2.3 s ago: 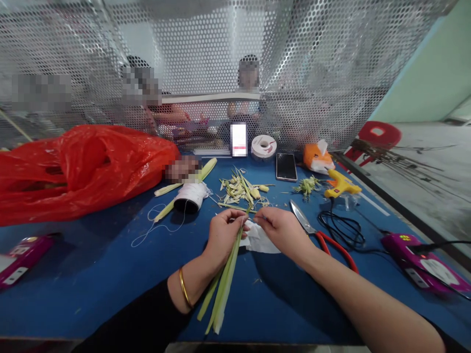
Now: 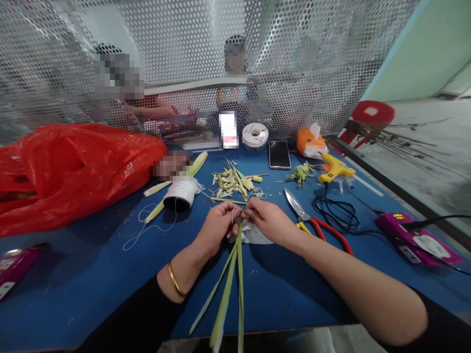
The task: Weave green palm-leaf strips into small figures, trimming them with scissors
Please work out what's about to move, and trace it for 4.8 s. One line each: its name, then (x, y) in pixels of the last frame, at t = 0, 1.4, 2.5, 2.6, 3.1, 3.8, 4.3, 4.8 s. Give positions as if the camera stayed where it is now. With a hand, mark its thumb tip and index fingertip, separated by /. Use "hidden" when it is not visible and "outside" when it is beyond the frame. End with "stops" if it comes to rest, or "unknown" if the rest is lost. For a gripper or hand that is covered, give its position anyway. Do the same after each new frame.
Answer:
bundle of green palm-leaf strips: (231, 275) (235, 286) (235, 286) (235, 286) (235, 285) (235, 284) (235, 283) (237, 279)
left hand: (245, 208)/(240, 213) (251, 229)/(250, 232) (250, 228)/(249, 233) (249, 228)/(249, 232) (250, 218)/(249, 227) (247, 213)/(248, 218) (249, 219)/(244, 218) (237, 221)/(244, 220)
right hand: (249, 211)/(250, 217) (243, 213)/(244, 216) (246, 218)/(248, 220) (246, 216)/(248, 220) (245, 209)/(250, 214) (249, 212)/(248, 202) (246, 210)/(245, 210) (252, 214)/(244, 211)

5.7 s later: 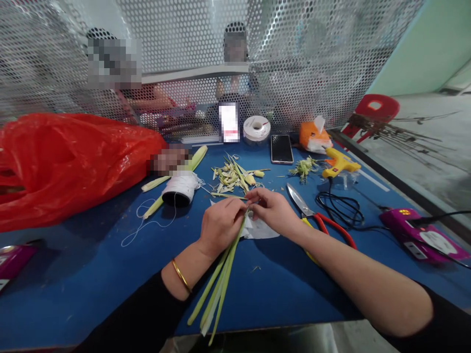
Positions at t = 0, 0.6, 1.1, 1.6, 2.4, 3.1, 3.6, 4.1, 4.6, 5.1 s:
bundle of green palm-leaf strips: (224, 269) (225, 266) (223, 260) (224, 257) (226, 258) (228, 258) (227, 257) (227, 265) (229, 270) (227, 270)
left hand: (243, 211)/(246, 213) (240, 209)/(243, 209) (232, 201)/(230, 204) (234, 201)/(233, 204) (241, 196)/(239, 205) (240, 203)/(237, 207) (242, 200)/(238, 205) (249, 210)/(247, 215) (247, 216)/(250, 223) (250, 207)/(250, 217)
right hand: (252, 207)/(246, 201) (251, 204)/(254, 212) (257, 217)/(254, 224) (247, 208)/(253, 217) (246, 197)/(251, 207) (246, 201)/(251, 213) (248, 201)/(254, 210) (243, 212)/(246, 221) (248, 204)/(252, 212) (251, 200)/(242, 189)

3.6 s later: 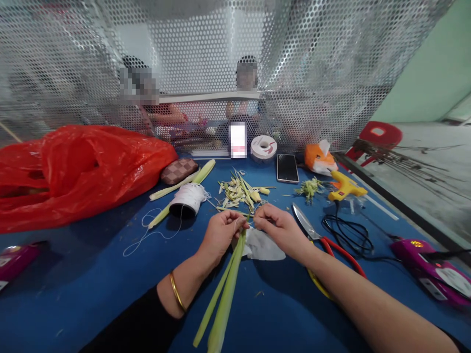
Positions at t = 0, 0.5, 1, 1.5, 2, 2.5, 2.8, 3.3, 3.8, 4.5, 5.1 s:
bundle of green palm-leaf strips: (230, 277) (231, 286) (232, 292) (230, 292) (229, 291) (227, 286) (229, 287) (228, 288) (231, 283) (227, 286) (227, 284)
left hand: (249, 217)/(245, 221) (255, 228)/(253, 233) (253, 234)/(256, 242) (257, 225)/(256, 235) (254, 224)/(253, 227) (253, 227)/(250, 226) (249, 230)/(253, 229) (247, 226)/(249, 226) (247, 225)/(250, 226) (247, 223)/(251, 225) (246, 221)/(249, 222)
right hand: (255, 218)/(260, 228) (250, 230)/(253, 239) (254, 221)/(258, 230) (258, 218)/(250, 206) (255, 224)/(255, 229) (258, 219)/(254, 221) (256, 227)/(247, 225) (253, 227)/(245, 226) (256, 221)/(255, 223) (253, 228)/(248, 227) (257, 219)/(262, 227)

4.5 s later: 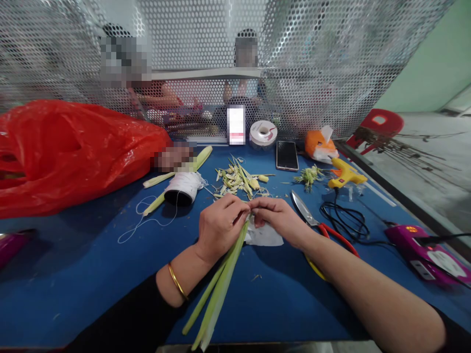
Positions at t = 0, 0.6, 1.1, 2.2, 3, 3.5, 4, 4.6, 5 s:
bundle of green palm-leaf strips: (224, 271) (225, 269) (226, 267) (228, 271) (242, 259) (220, 261) (206, 258) (206, 255) (209, 255)
left hand: (245, 210)/(249, 211) (244, 208)/(247, 209) (242, 206)/(245, 208) (244, 202)/(241, 210) (247, 201)/(247, 199) (249, 207)/(246, 202) (231, 193)/(234, 195) (227, 192)/(234, 194) (224, 191)/(235, 193)
right hand: (251, 214)/(246, 214) (256, 206)/(260, 214) (259, 196)/(264, 205) (253, 206)/(257, 214) (252, 202)/(255, 217) (257, 199)/(256, 209) (250, 212)/(248, 221) (323, 250)/(318, 229) (325, 245)/(323, 223)

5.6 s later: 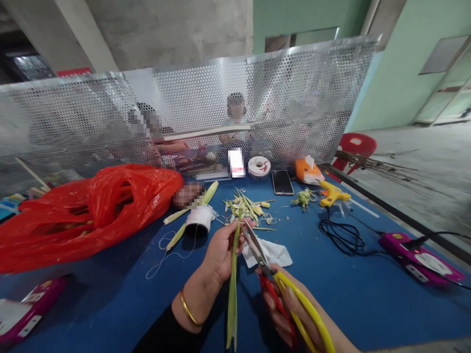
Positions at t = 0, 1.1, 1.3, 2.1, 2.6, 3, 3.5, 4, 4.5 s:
bundle of green palm-leaf strips: (233, 278) (236, 284) (236, 284) (238, 286) (239, 287) (239, 289) (245, 270) (234, 254) (263, 248)
scissors with red and yellow handles: (268, 271) (264, 272) (264, 272) (267, 273) (266, 273) (265, 272) (308, 238) (301, 234) (293, 236)
left hand: (239, 219)/(250, 220) (244, 220)/(251, 222) (244, 221)/(251, 222) (244, 224)/(252, 224) (244, 224)/(252, 224) (246, 225)/(253, 226) (244, 214)/(246, 214) (241, 201)/(242, 202) (231, 198)/(239, 200)
right hand: (280, 285)/(259, 270) (263, 278)/(254, 280) (264, 277)/(254, 280) (269, 279)/(257, 280) (271, 281)/(255, 282) (269, 282)/(255, 280) (309, 247)/(310, 232) (302, 239)/(302, 238) (250, 237)/(255, 247)

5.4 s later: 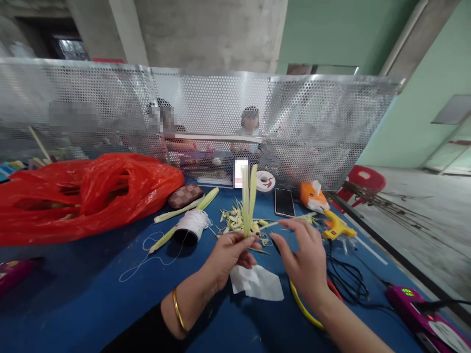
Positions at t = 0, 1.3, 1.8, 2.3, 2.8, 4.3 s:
bundle of green palm-leaf strips: (248, 212) (262, 223) (265, 227) (264, 234) (255, 237) (244, 236)
left hand: (256, 236)/(259, 239) (259, 242)/(258, 241) (262, 246)/(258, 242) (266, 253)/(269, 250) (260, 241)/(265, 239) (252, 240)/(249, 223)
right hand: (278, 233)/(280, 226) (277, 230)/(280, 242) (270, 236)/(268, 228) (263, 240)/(265, 242) (255, 259)/(247, 260) (262, 242)/(261, 248)

